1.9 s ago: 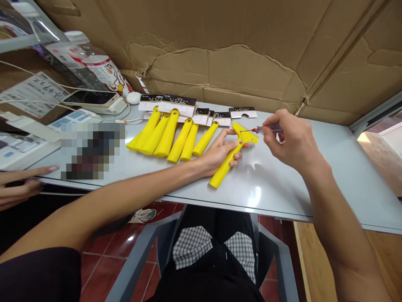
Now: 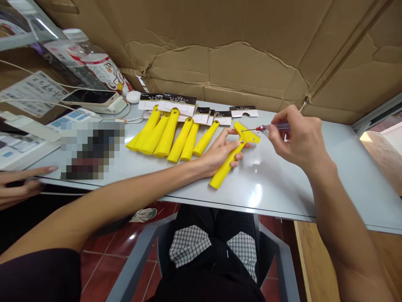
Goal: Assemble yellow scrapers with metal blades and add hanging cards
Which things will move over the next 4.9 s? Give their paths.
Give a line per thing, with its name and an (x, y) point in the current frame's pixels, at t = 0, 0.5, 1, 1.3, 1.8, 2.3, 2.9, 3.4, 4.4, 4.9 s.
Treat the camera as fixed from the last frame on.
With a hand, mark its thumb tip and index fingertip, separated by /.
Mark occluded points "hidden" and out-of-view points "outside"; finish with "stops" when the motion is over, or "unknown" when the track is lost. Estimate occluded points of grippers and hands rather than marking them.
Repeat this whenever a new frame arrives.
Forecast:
right hand: (270, 126)/(271, 127) (267, 126)/(272, 125) (267, 127)/(271, 129) (267, 124)/(269, 126) (268, 129)/(271, 129) (263, 126)/(273, 130) (270, 125)/(269, 129) (265, 124)/(271, 130) (264, 136)/(260, 136) (266, 133)/(260, 133)

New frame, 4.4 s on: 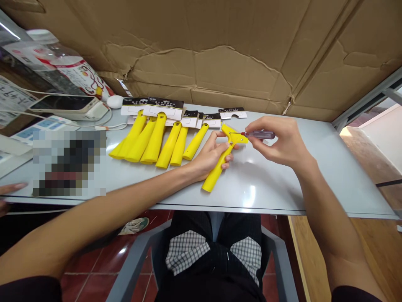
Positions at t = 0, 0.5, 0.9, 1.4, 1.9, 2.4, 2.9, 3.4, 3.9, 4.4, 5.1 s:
right hand: (252, 137)/(247, 138) (253, 134)/(248, 135) (249, 132)/(252, 134) (249, 135)/(252, 133) (252, 133)/(258, 129) (249, 132)/(256, 133) (251, 130)/(256, 132) (253, 135)/(258, 131) (251, 134)/(253, 131) stops

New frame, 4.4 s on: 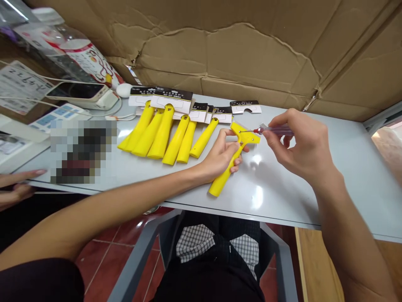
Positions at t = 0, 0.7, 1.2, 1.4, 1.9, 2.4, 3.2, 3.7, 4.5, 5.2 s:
yellow scraper: (232, 161) (232, 160) (232, 161) (232, 161) (232, 161) (232, 158) (235, 153) (237, 154) (236, 155) (236, 157)
small clear-handled screwdriver: (268, 131) (268, 130) (264, 129) (268, 131) (265, 131) (263, 128) (268, 130) (271, 124) (268, 119) (264, 125)
left hand: (243, 142)/(237, 137) (242, 142)/(237, 138) (244, 144)/(239, 138) (244, 143)/(238, 138) (244, 143)/(237, 138) (242, 140)/(234, 140) (247, 137)/(235, 139) (248, 136)/(241, 135) (246, 139)/(238, 139) (244, 139)/(241, 139)
right hand: (265, 133)/(267, 135) (267, 133)/(267, 133) (272, 131)/(264, 136) (266, 133)/(268, 131) (274, 137)/(265, 139) (270, 133)/(263, 134) (267, 129)/(268, 133) (269, 123)/(272, 125) (273, 118)/(268, 120) (262, 119)/(265, 128)

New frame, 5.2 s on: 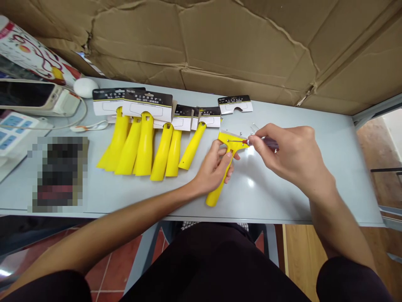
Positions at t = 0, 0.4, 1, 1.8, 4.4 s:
small clear-handled screwdriver: (255, 142) (252, 141) (246, 150) (247, 154) hidden
right hand: (253, 137)/(256, 142) (253, 142)/(249, 144) (253, 147)/(250, 143) (254, 149)/(247, 145) unknown

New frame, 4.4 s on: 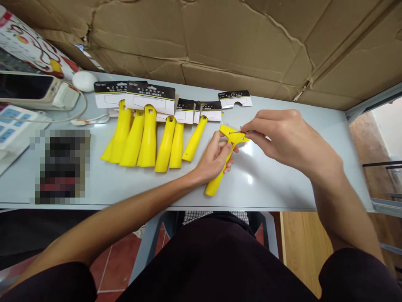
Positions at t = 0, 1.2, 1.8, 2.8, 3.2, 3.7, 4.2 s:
small clear-handled screwdriver: hidden (249, 128) (252, 132) (277, 126) (277, 126) (261, 128) (261, 128)
black and white hanging card: (235, 99) (235, 99) (235, 99) (235, 99) (235, 99) (236, 99) (242, 94)

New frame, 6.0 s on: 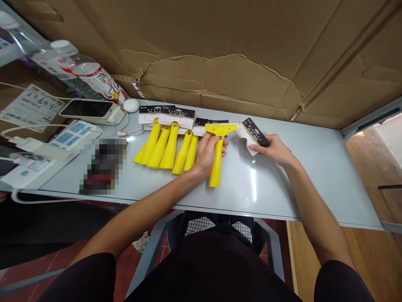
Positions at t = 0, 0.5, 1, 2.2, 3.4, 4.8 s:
yellow scraper: (218, 153) (228, 129) (240, 140) (266, 132) (282, 124) (268, 127)
black and white hanging card: (252, 136) (249, 149) (255, 147) (253, 148) (250, 148) (243, 143)
left hand: (221, 136)/(220, 137) (227, 114)/(228, 118) (246, 123)/(242, 124) (245, 154)/(239, 143) (243, 158)/(243, 143) (241, 147)/(232, 137)
right hand: (248, 147)/(255, 149) (248, 159)/(248, 156) (240, 146)/(238, 150) (260, 130)/(264, 132) (277, 119)/(282, 126) (259, 129)/(264, 131)

